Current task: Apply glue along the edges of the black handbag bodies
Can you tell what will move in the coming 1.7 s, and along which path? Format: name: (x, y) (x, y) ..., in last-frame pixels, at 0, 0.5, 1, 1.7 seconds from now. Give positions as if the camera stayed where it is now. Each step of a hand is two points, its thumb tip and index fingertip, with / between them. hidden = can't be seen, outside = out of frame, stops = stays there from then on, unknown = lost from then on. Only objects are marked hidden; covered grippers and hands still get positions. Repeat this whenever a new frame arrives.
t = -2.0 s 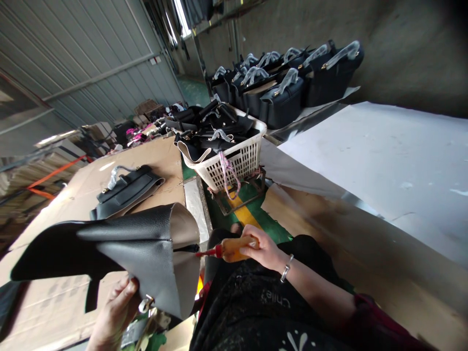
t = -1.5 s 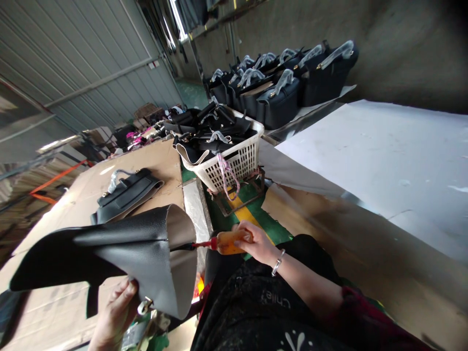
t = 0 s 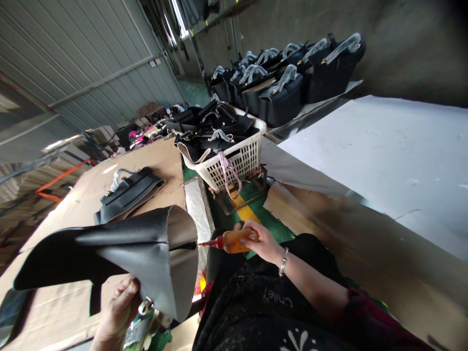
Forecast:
amber glue bottle with red nozzle: (235, 241) (235, 239) (236, 251) (234, 241)

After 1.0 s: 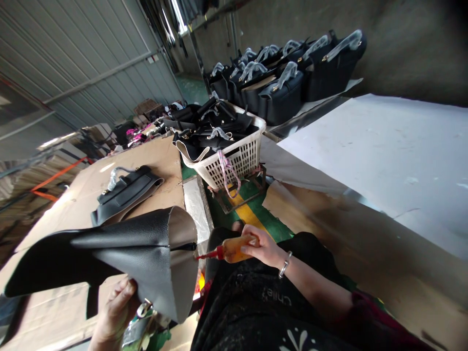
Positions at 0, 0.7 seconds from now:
amber glue bottle with red nozzle: (235, 250) (233, 240)
left hand: (136, 284)/(136, 290) (137, 286)/(132, 300)

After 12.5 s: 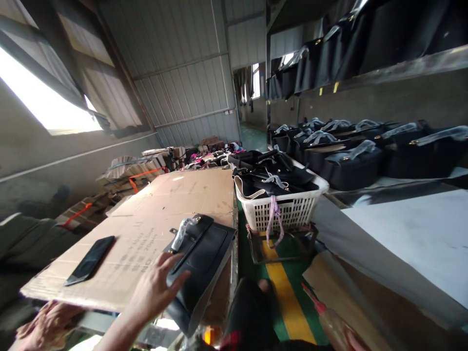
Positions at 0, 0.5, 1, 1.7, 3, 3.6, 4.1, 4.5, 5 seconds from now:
amber glue bottle with red nozzle: hidden (288, 297) (249, 278) (292, 281) (287, 264) (286, 280) (281, 309) (294, 284) (286, 279)
left hand: (185, 270)/(181, 256) (187, 247)/(183, 254) (169, 261)/(176, 273) (186, 261)/(195, 262) (180, 268)/(189, 262) (180, 269)/(188, 251) (180, 266)/(191, 258) (183, 268)/(194, 261) (184, 267)/(191, 265)

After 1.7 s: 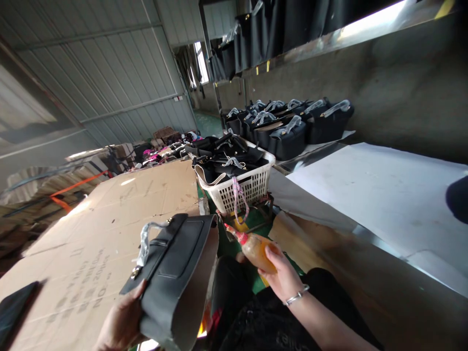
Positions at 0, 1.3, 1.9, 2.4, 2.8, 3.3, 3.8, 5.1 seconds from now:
amber glue bottle with red nozzle: (258, 251) (252, 237) (253, 251) (252, 279) (260, 252) (254, 250) (256, 288) (264, 264)
left hand: (148, 277)/(164, 272) (145, 286)/(156, 274) (146, 287)/(154, 262) (146, 284)/(158, 269) (149, 284)/(162, 271) (151, 283)/(159, 277) (151, 281)/(167, 268) unknown
right hand: (264, 248)/(264, 246) (256, 236)/(261, 234) (257, 250)/(261, 247) (257, 276)/(261, 272) (265, 251)/(269, 246) (256, 247)/(260, 242) (260, 284)/(262, 279) (270, 264)/(271, 257)

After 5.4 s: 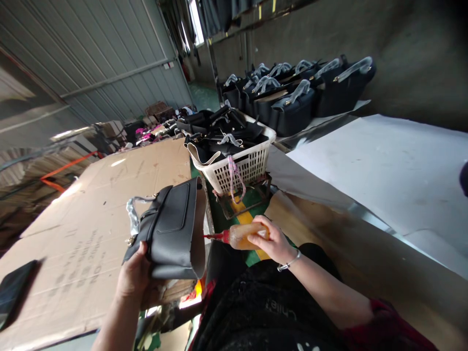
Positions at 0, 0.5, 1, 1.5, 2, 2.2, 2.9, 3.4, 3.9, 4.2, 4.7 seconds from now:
black handbag body with wrapped handle: (170, 228) (172, 227) (173, 230) (172, 230) (176, 233) (178, 230) (159, 241) (159, 237) (162, 238) stops
amber glue bottle with red nozzle: (244, 236) (248, 264) (245, 242) (247, 269) (256, 254) (259, 253) (259, 247) (249, 248) (245, 275) (252, 254) (246, 243)
left hand: (147, 241)/(155, 237) (150, 238)/(158, 235) (152, 239)/(159, 238) (153, 239)/(161, 234) (147, 238)/(153, 232) (160, 236)/(161, 231) (136, 272)/(138, 249) (131, 271)/(135, 252) (136, 273)/(140, 253) stops
right hand: (249, 236)/(252, 231) (253, 260)/(256, 255) (251, 241)/(254, 235) (250, 265)/(253, 258) (259, 250)/(261, 246) (263, 250)/(265, 246) (263, 247)/(266, 241) (252, 249)/(256, 241) (250, 273)/(255, 269) (255, 253)/(261, 252) (249, 243)/(255, 239)

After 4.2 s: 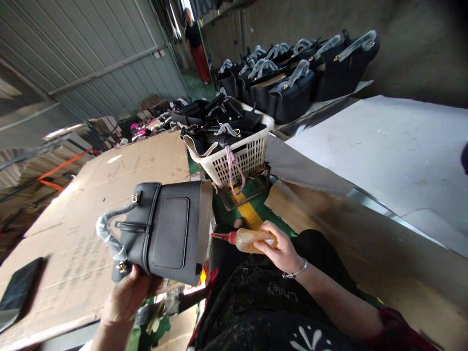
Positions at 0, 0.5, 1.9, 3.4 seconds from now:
amber glue bottle with red nozzle: (251, 241) (245, 231) (245, 257) (245, 232)
left hand: (138, 262)/(143, 246) (139, 263)/(141, 247) (138, 262)/(142, 246) (143, 269)/(142, 259)
right hand: (255, 240)/(260, 238) (248, 231)/(254, 227) (248, 257)/(253, 252) (246, 231)/(250, 225)

